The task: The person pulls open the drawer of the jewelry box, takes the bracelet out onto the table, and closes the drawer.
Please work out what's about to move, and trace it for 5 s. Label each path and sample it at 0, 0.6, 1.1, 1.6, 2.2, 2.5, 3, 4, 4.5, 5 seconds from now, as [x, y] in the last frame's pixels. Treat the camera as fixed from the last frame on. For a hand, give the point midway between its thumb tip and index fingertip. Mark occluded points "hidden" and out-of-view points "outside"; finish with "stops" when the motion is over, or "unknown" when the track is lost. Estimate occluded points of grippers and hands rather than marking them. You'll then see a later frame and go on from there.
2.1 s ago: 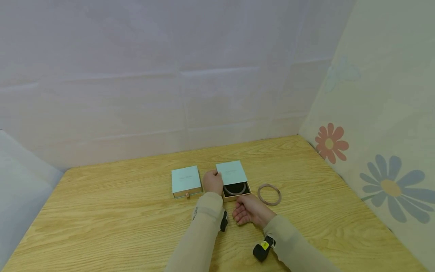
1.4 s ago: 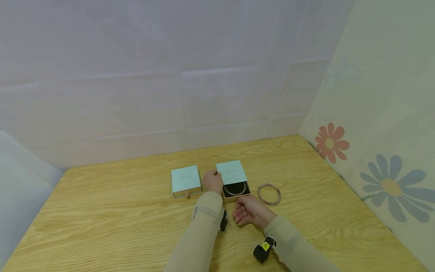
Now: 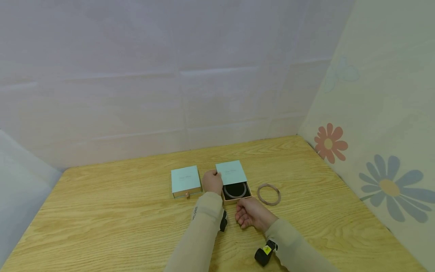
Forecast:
right hand: [242, 210] [242, 210] [242, 211] [245, 205] [244, 190] [240, 191] [234, 197] [233, 198] [236, 200] [237, 200]

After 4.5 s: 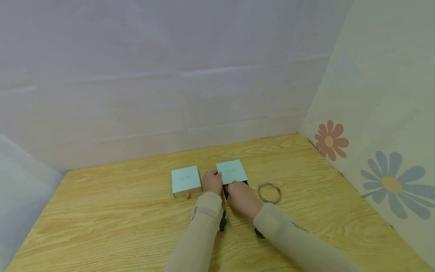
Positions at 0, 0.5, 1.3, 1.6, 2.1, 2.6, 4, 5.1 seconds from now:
smooth mauve bangle bracelet: [228, 190] [233, 189] [240, 184] [246, 184] [247, 184] [251, 183] [262, 176] [265, 173]
right hand: [237, 199] [238, 199] [246, 190] [251, 183] [257, 179] [262, 178] [274, 172] [277, 169]

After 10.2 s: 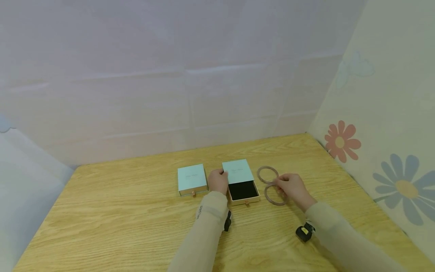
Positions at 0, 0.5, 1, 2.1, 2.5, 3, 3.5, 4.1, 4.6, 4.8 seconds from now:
right hand: [279, 184] [277, 189] [274, 192] [265, 199] [262, 203] [257, 206] [250, 206] stops

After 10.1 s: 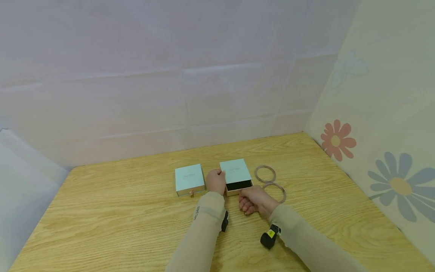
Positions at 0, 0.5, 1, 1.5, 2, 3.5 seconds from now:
right hand: [244, 200] [243, 199] [243, 197] [243, 196] [241, 194] [240, 191]

